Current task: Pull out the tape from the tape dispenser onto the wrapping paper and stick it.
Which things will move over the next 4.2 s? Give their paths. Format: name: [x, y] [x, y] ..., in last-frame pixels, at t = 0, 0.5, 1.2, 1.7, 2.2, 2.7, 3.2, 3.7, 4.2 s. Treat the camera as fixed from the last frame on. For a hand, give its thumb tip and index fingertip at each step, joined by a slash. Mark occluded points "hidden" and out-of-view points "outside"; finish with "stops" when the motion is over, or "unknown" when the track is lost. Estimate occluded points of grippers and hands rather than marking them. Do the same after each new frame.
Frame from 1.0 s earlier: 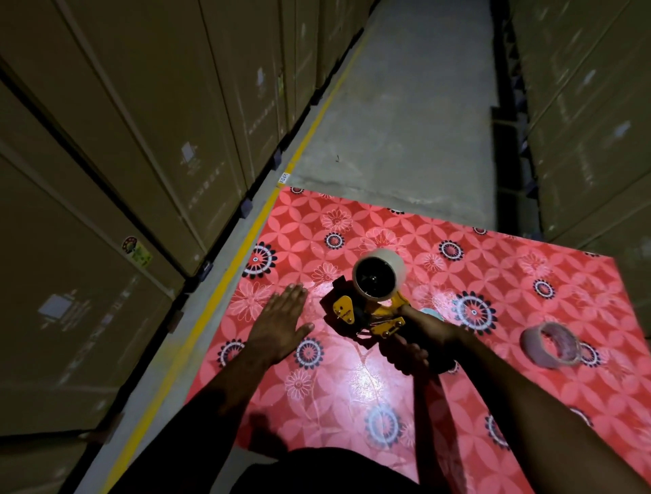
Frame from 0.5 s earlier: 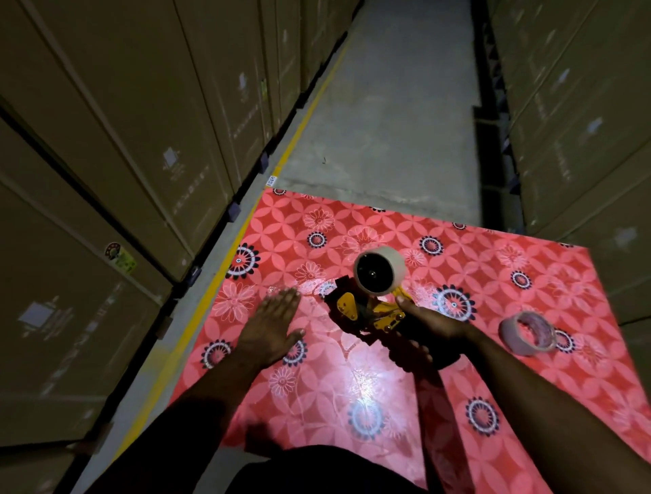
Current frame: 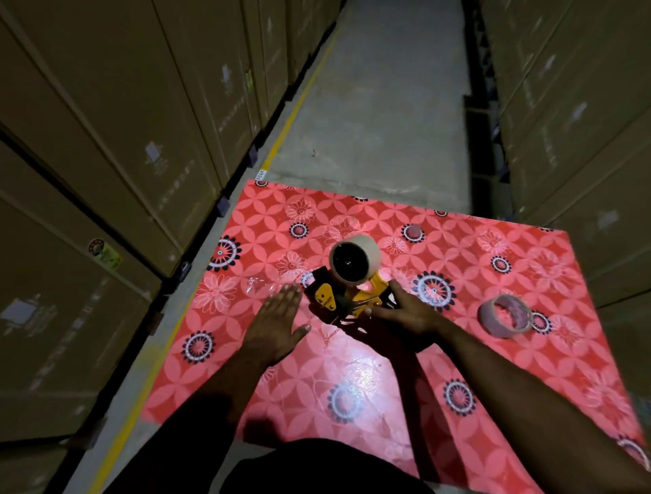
yellow and black tape dispenser with tape roll: [352, 286] [382, 293] [414, 306] [374, 318] [399, 258] [432, 275] [435, 304] [423, 308] [417, 308]
left hand: [309, 323]/[298, 288] [332, 331]/[323, 296] [355, 341]/[346, 303] [355, 343]/[343, 309] [351, 348]/[334, 306] [354, 347]/[336, 304] [354, 346]/[340, 305] stops
right hand: [364, 311]/[375, 295] [400, 315]/[412, 298] [433, 329]/[441, 306] [402, 339]/[416, 303] [411, 280]/[433, 248] [433, 290]/[446, 293] [437, 309]/[421, 340] [421, 311]/[399, 335] [425, 315]/[411, 339]

